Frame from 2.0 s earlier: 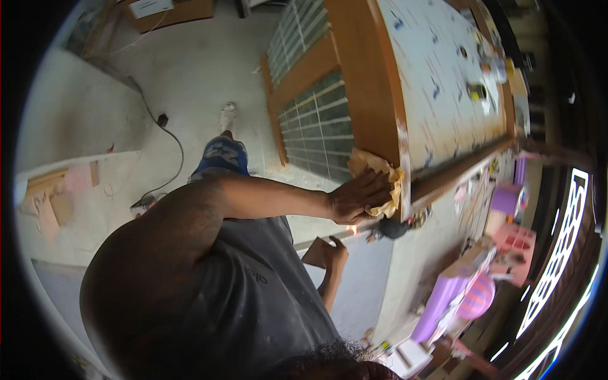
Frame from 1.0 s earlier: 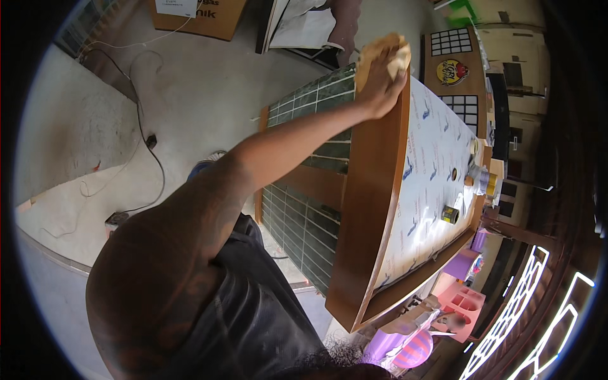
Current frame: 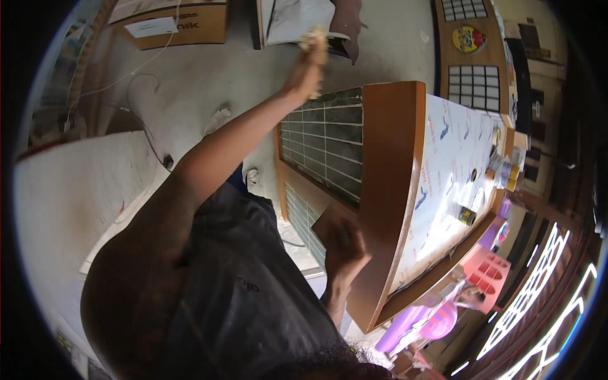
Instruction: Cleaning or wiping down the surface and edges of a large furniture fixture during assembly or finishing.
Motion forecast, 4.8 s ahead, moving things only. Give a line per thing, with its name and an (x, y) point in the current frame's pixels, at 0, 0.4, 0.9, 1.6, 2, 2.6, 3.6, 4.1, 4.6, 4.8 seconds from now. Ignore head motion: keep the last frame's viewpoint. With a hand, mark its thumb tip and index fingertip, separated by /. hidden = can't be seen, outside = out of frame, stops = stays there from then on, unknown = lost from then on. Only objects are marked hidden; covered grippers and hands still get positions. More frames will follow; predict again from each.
tan crumpled cloth pad: (314, 52) (221, 60) (246, 47) (250, 40) (244, 42) (244, 42) (255, 41) (299, 25) (322, 24) (326, 27)
brown sandpaper piece: (331, 226) (402, 111) (393, 106) (377, 109) (371, 109) (386, 126) (376, 122) (350, 138) (338, 132) (364, 171)
left hand: (311, 40)/(323, 53) (217, 48)/(222, 58) (242, 30)/(247, 43) (248, 25)/(253, 36) (242, 26)/(247, 37) (241, 28)/(246, 39) (253, 27)/(256, 39) (304, 9)/(304, 23) (332, 11)/(329, 28) (337, 14)/(334, 31)
right hand: (333, 228)/(341, 223) (408, 113)/(416, 105) (393, 113)/(391, 103) (375, 111)/(375, 101) (362, 116)/(365, 110) (392, 129)/(402, 135) (372, 129)/(375, 122) (351, 146)/(348, 147) (350, 145)/(336, 142) (374, 183)/(366, 176)

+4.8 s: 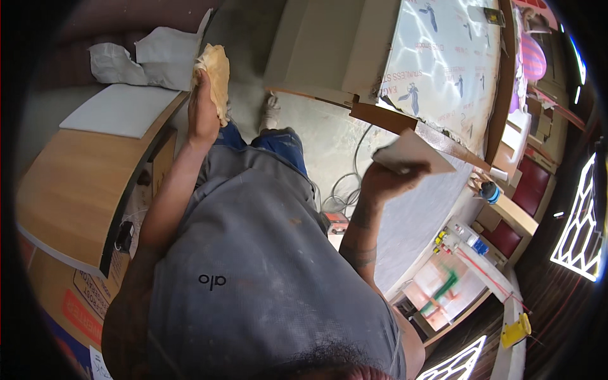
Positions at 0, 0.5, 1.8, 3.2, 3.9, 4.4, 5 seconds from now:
tan crumpled cloth pad: (215, 81) (276, 109) (363, 100) (409, 125) (367, 183) (348, 189) (354, 190)
brown sandpaper piece: (412, 155) (383, 151) (392, 161) (387, 171) (389, 123) (396, 125) (399, 132)
left hand: (198, 71)/(216, 62) (278, 124)/(278, 107) (409, 100)/(371, 84) (427, 132)/(402, 107) (363, 180)/(367, 160) (338, 189)/(345, 167) (347, 187)/(353, 167)
right hand: (427, 172)/(415, 150) (394, 157)/(384, 157) (399, 160)/(394, 166) (394, 171)/(388, 174) (390, 126)/(393, 123) (396, 128)/(399, 127) (402, 131)/(404, 131)

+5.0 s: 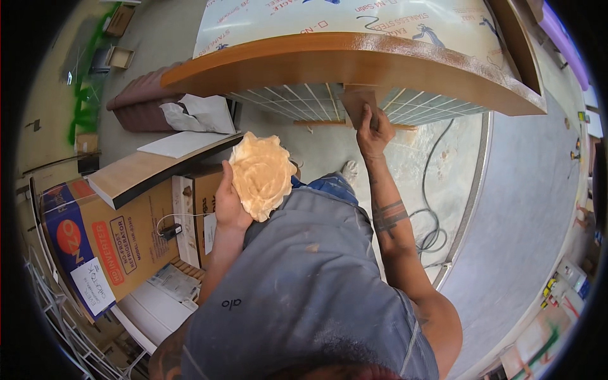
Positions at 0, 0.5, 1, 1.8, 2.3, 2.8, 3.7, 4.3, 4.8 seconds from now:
tan crumpled cloth pad: (261, 175) (266, 178) (270, 178) (326, 155) (328, 146) (335, 152) (331, 155) (327, 156) (322, 158)
brown sandpaper piece: (360, 107) (353, 109) (363, 139) (359, 85) (351, 85) (351, 80) (349, 82) (353, 83) (365, 115)
left hand: (225, 162)/(256, 149) (228, 165)/(259, 153) (243, 156)/(272, 156) (317, 141)/(334, 144) (320, 132)/(336, 136) (329, 138)/(342, 144) (326, 142)/(339, 147) unknown
right hand: (366, 106)/(368, 104) (360, 112)/(362, 108) (365, 149)/(371, 134) (370, 100)/(358, 94) (367, 99)/(351, 91) (370, 98)/(353, 88) (354, 89)/(350, 85) (360, 95)/(354, 89) (354, 89)/(358, 79)

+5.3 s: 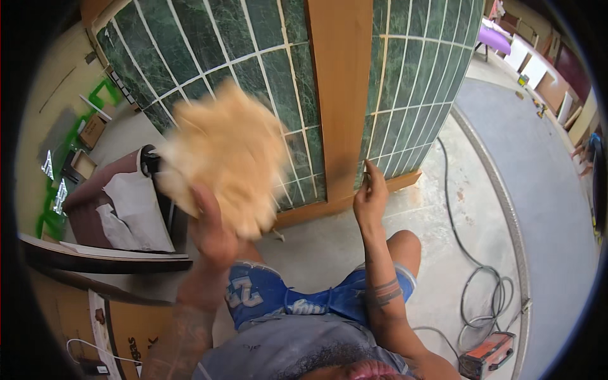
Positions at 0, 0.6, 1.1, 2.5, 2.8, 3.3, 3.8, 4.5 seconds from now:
tan crumpled cloth pad: (226, 158) (322, 61) (304, 0) (315, 4) (333, 81) (342, 93) (337, 29) (331, 51)
brown sandpaper piece: (367, 171) (347, 160) (380, 22) (386, 78) (374, 182) (376, 180) (386, 183) (388, 184)
left hand: (189, 192)/(207, 151) (332, 92)/(349, 49) (310, 36)/outside (335, 37)/outside (337, 103)/(357, 70) (344, 109)/(363, 78) (357, 56)/(367, 8) (344, 64)/(350, 17)
right hand: (368, 178)/(368, 160) (336, 173)/(337, 152) (364, 43)/(359, 12) (388, 105)/(392, 74) (371, 184)/(380, 169) (375, 181)/(381, 167) (386, 183)/(391, 173) (387, 183)/(392, 173)

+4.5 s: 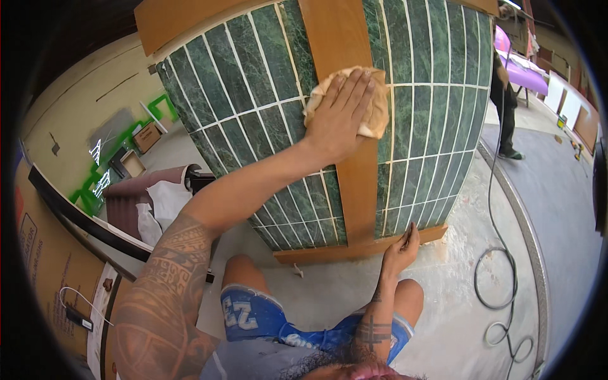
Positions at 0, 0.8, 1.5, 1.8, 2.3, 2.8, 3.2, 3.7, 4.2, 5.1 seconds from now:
tan crumpled cloth pad: (349, 103) (322, 19) (345, 166) (284, 52) (354, 139) (350, 154) (353, 98) (349, 112) (346, 132) (332, 237)
brown sandpaper piece: (409, 235) (415, 235) (409, 232) (407, 236) (411, 240) (410, 239) (412, 238) (412, 236) (424, 244) (360, 217)
left hand: (362, 115)/(363, 70) (363, 36)/outside (341, 174)/(363, 153) (355, 59)/(351, 23) (357, 149)/(363, 111) (349, 165)/(371, 134) (360, 118)/(373, 76) (359, 125)/(366, 96) (356, 158)/(369, 125) (324, 236)/(332, 229)
right hand: (408, 234)/(414, 224) (413, 234)/(419, 224) (409, 231)/(414, 222) (405, 234)/(412, 224) (411, 237)/(417, 228) (409, 238)/(415, 228) (410, 236)/(415, 227) (410, 236)/(416, 227) (424, 243)/(428, 234) (346, 233)/(348, 220)

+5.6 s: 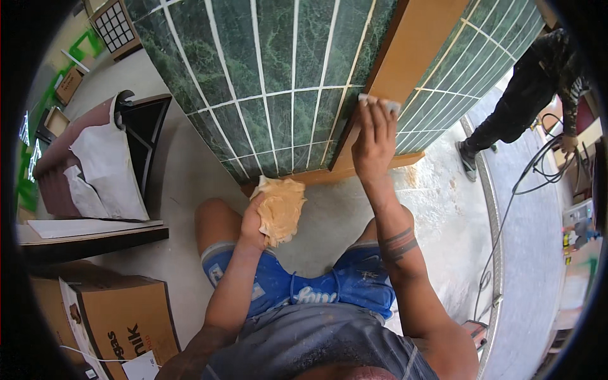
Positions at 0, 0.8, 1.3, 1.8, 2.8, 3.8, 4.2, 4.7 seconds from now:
tan crumpled cloth pad: (279, 209) (284, 212) (286, 207) (295, 211) (288, 210) (298, 212) (291, 210) (288, 209)
brown sandpaper piece: (379, 105) (402, 58) (336, 208) (326, 242) (360, 171) (358, 169) (344, 160) (360, 119)
left hand: (264, 192)/(280, 187) (273, 194)/(291, 189) (272, 188)/(289, 187) (282, 192)/(297, 190) (274, 190)/(289, 187) (287, 190)/(304, 187) (277, 190)/(293, 189) (273, 190)/(293, 189)
right hand: (371, 124)/(365, 101) (393, 85)/(385, 52) (335, 214)/(333, 209) (316, 226)/(318, 223) (368, 161)/(371, 160) (372, 165)/(374, 160) (358, 152)/(366, 145) (377, 138)/(362, 118)

